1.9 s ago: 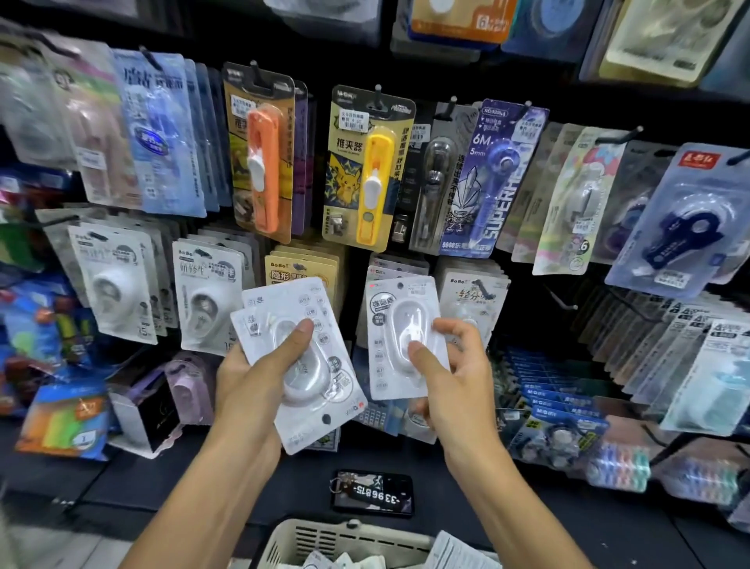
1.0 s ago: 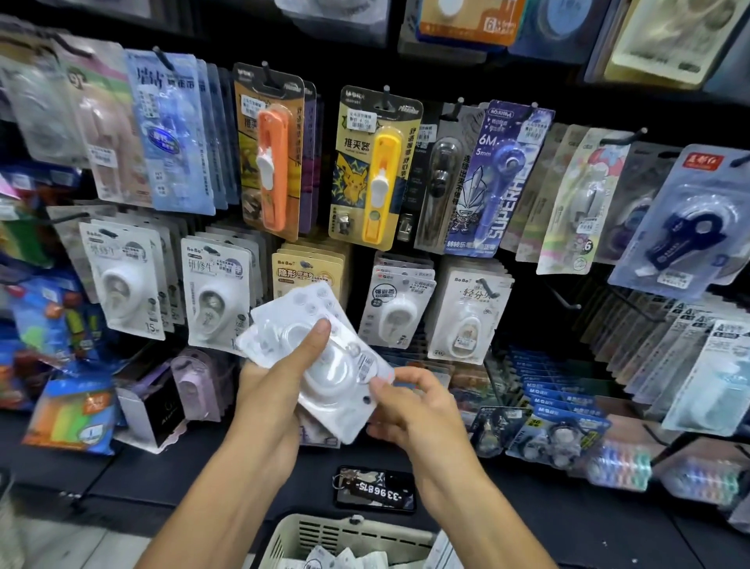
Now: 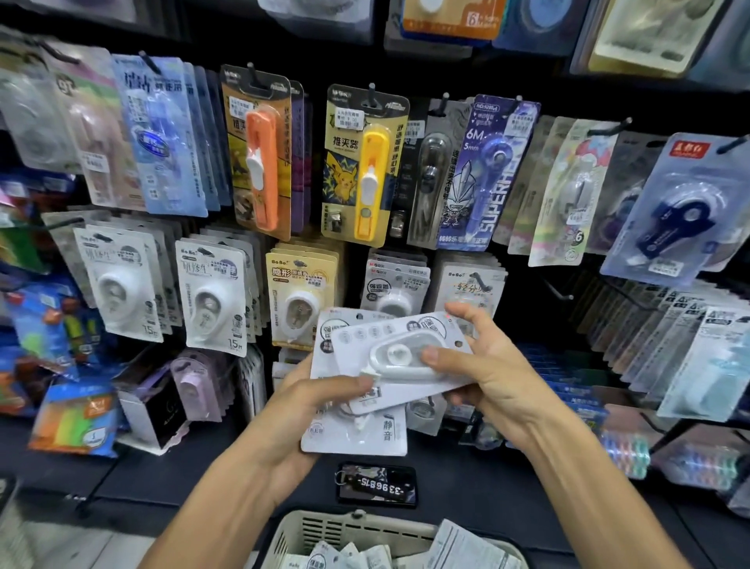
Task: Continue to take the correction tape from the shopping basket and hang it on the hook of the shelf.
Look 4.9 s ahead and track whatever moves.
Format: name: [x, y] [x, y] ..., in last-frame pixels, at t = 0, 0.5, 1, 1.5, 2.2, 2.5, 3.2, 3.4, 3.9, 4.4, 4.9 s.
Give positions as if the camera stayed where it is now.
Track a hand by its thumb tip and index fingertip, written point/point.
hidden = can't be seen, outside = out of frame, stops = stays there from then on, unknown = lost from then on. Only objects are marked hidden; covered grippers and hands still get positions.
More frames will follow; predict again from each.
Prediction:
white correction tape pack: [402, 359] [406, 372] [401, 327] [391, 330] [402, 276] hidden hidden hidden hidden hidden hidden
white correction tape pack: [354, 393] [344, 338] [293, 339] [308, 329] [363, 341] [395, 329] [397, 287] [394, 273] [395, 285] hidden hidden
left hand: [371, 391]/[379, 353] [381, 372]/[366, 341] [302, 320]/[296, 312] [321, 324]/[310, 311] [365, 329]/[362, 320] [344, 318]/[348, 313] [349, 352]/[336, 286] [346, 349]/[336, 285] [350, 383]/[350, 329] outside outside/[372, 568]
right hand: [419, 368]/[432, 315] [407, 351]/[409, 324] [401, 324]/[401, 301] [392, 319]/[395, 301] [370, 348]/[395, 315] [394, 322]/[409, 296] [395, 339]/[384, 286] [387, 321]/[382, 277] [382, 393]/[367, 358] outside outside

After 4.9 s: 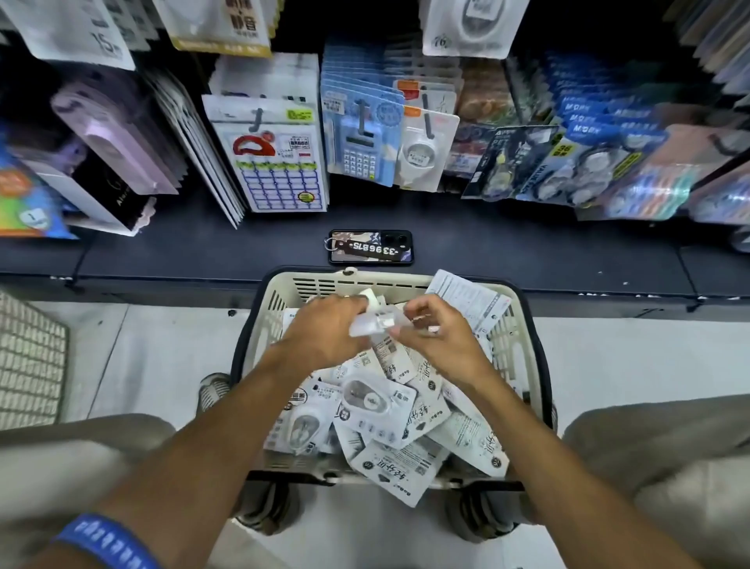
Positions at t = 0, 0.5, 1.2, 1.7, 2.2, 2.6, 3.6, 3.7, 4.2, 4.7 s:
white correction tape pack: [468, 300] [468, 300] [468, 300] [468, 300] [468, 300] [468, 300] [468, 300] [443, 293] [427, 285] [422, 165]
white correction tape pack: hidden hidden hidden hidden hidden [310, 325] [269, 304] [274, 302] [320, 293] [323, 185]
white correction tape pack: [305, 419] [305, 419] [298, 428] [321, 342] [270, 299] [226, 286] hidden hidden hidden hidden
left hand: [374, 340]/[366, 313] [349, 323]/[348, 311] [296, 291]/[270, 260] [309, 322]/[306, 296] [296, 312]/[286, 290] [257, 283]/[227, 270] [294, 294]/[277, 288] [300, 293]/[284, 285] [349, 284]/[331, 273] [376, 178]/[365, 175]
right hand: [385, 337]/[395, 320] [378, 360]/[379, 351] [301, 419]/[303, 408] [337, 291]/[338, 296] [330, 264]/[334, 268] [328, 324]/[324, 333] [404, 329]/[376, 284] [444, 309]/[447, 265] [451, 311]/[452, 306] [436, 190]/[462, 132]

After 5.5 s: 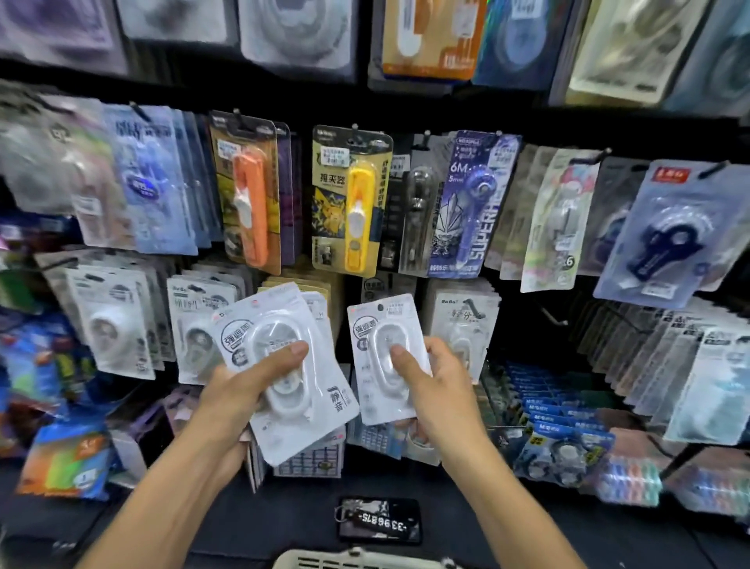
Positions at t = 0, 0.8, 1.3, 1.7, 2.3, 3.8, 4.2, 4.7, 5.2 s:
white correction tape pack: [389, 358] [396, 342] [384, 331] hidden hidden hidden hidden hidden hidden
white correction tape pack: [281, 372] [299, 382] [326, 382] [396, 365] [393, 367] [379, 296] hidden hidden hidden
white correction tape pack: hidden hidden hidden [266, 365] [272, 374] [377, 363] [370, 348] [356, 329] [356, 329]
white correction tape pack: hidden hidden hidden hidden hidden [296, 371] [290, 362] [345, 389] [359, 445]
white correction tape pack: hidden hidden hidden hidden hidden [303, 448] [295, 446] [302, 478] [286, 499]
left hand: [310, 364]/[296, 337] [324, 374]/[312, 342] [348, 377]/[337, 353] [298, 356]/[282, 331] [321, 367]/[291, 336] [314, 360]/[297, 337] [309, 356]/[286, 341] [357, 418]/[342, 362] [328, 491]/[353, 388]
right hand: [397, 344]/[398, 348] [373, 370]/[399, 338] [334, 398]/[345, 384] [404, 372]/[403, 367] [392, 378]/[398, 371] [416, 382]/[418, 386] [392, 393]/[396, 366] [348, 362]/[368, 328] [386, 448]/[379, 400]

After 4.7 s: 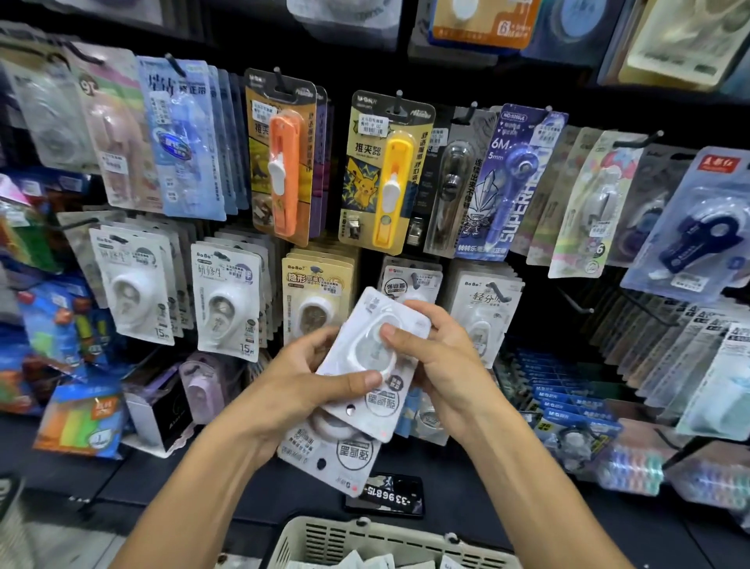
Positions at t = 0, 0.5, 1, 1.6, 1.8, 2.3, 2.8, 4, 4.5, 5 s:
white correction tape pack: [373, 363] [387, 418] [432, 341] [424, 328] [418, 337] [410, 311] [410, 311] hidden hidden hidden
white correction tape pack: [332, 446] [316, 463] [312, 355] [313, 329] [310, 324] [346, 337] [372, 365] [408, 314] [408, 308] [401, 320]
left hand: [388, 390]/[370, 336] [355, 459]/[381, 362] [323, 353]/[315, 314] [328, 335]/[306, 297] [323, 331]/[300, 293] [360, 354]/[359, 328] [356, 339]/[342, 305] [355, 363]/[335, 304] [353, 373]/[337, 305] [371, 399]/[362, 334]
right hand: [377, 337]/[395, 305] [415, 421]/[407, 375] [426, 363]/[434, 351] [419, 335]/[408, 355] [410, 345]/[405, 372] [390, 358]/[415, 325] [380, 391]/[382, 364] [408, 368]/[394, 317] [415, 351]/[391, 306] [473, 354]/[464, 312]

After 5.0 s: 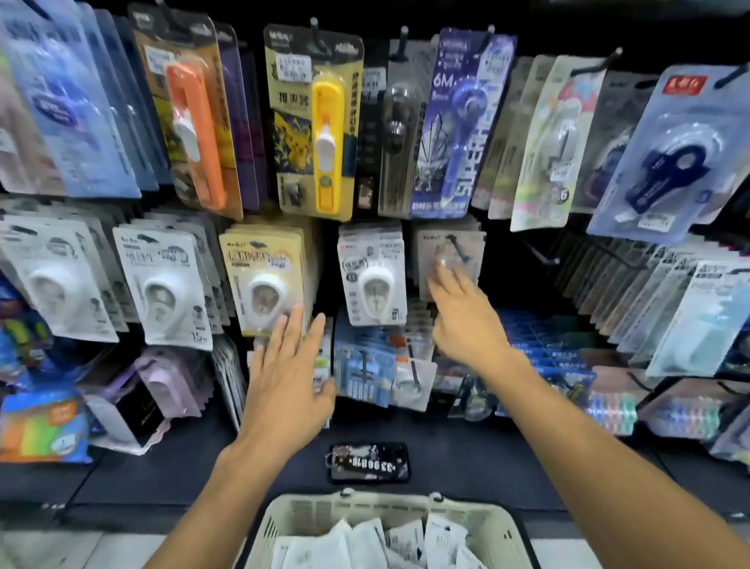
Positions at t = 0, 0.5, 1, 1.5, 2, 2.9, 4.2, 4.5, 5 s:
large white correction tape pack: hidden hidden hidden hidden outside hidden outside outside [489, 351]
large white correction tape pack: hidden hidden hidden hidden hidden hidden [363, 564] [374, 517] [356, 319]
large white correction tape pack: hidden outside outside [327, 507] [338, 555] outside hidden hidden hidden
left hand: [334, 371]/[318, 305] outside/[345, 552] outside/[345, 541] [321, 504]/[339, 513] [353, 539]/[342, 513] [367, 535]/[368, 547] [373, 552]/[360, 527] [385, 491]/[370, 462] [360, 304]/[353, 284]
right hand: [440, 313]/[429, 271] outside/[425, 557] outside/[377, 557] [377, 533]/[369, 544] outside/[405, 550] [390, 538]/[385, 539] outside outside/[454, 548] [488, 362]/[496, 316]

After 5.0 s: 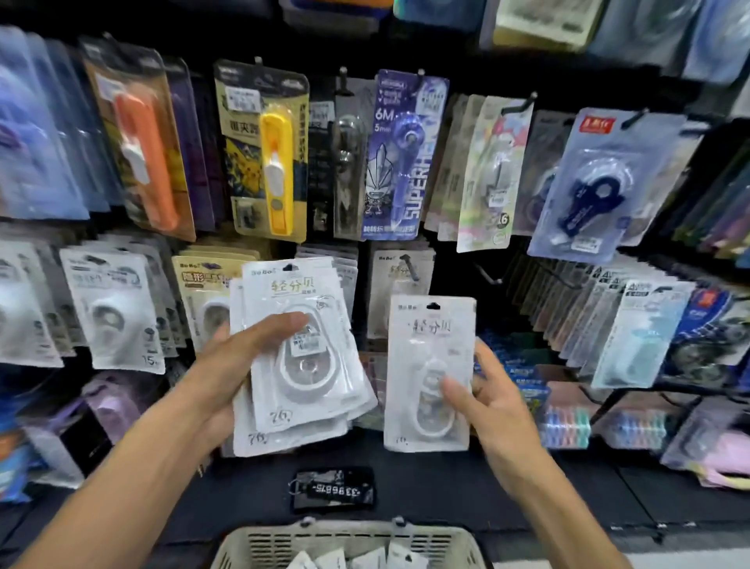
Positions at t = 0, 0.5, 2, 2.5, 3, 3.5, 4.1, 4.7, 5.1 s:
large white correction tape pack: [429, 373] [422, 338] hidden hidden hidden hidden hidden hidden hidden
large white correction tape pack: [302, 345] [314, 359] [430, 333] [388, 299] [388, 299] hidden hidden hidden hidden
large white correction tape pack: hidden hidden [283, 372] [290, 371] [304, 370] [425, 331] [397, 292] hidden hidden
large white correction tape pack: hidden hidden hidden hidden hidden [299, 363] [324, 355] [392, 314] [421, 299]
large white correction tape pack: hidden hidden hidden hidden hidden hidden [273, 354] [297, 344] [361, 343]
left hand: [306, 330]/[305, 310] [311, 343]/[311, 314] [306, 344]/[294, 311] [320, 348]/[310, 315] [319, 345]/[311, 320] [298, 342]/[277, 300] [316, 335]/[305, 311] [284, 316]/[287, 298] [333, 326]/[332, 310]
right hand: [433, 384]/[443, 339] [432, 318]/[443, 329] [445, 335]/[451, 329] [366, 362]/[378, 323] [294, 398]/[348, 326] [431, 344]/[443, 331] [328, 374]/[364, 331] [409, 352]/[435, 309] [360, 354]/[382, 306]

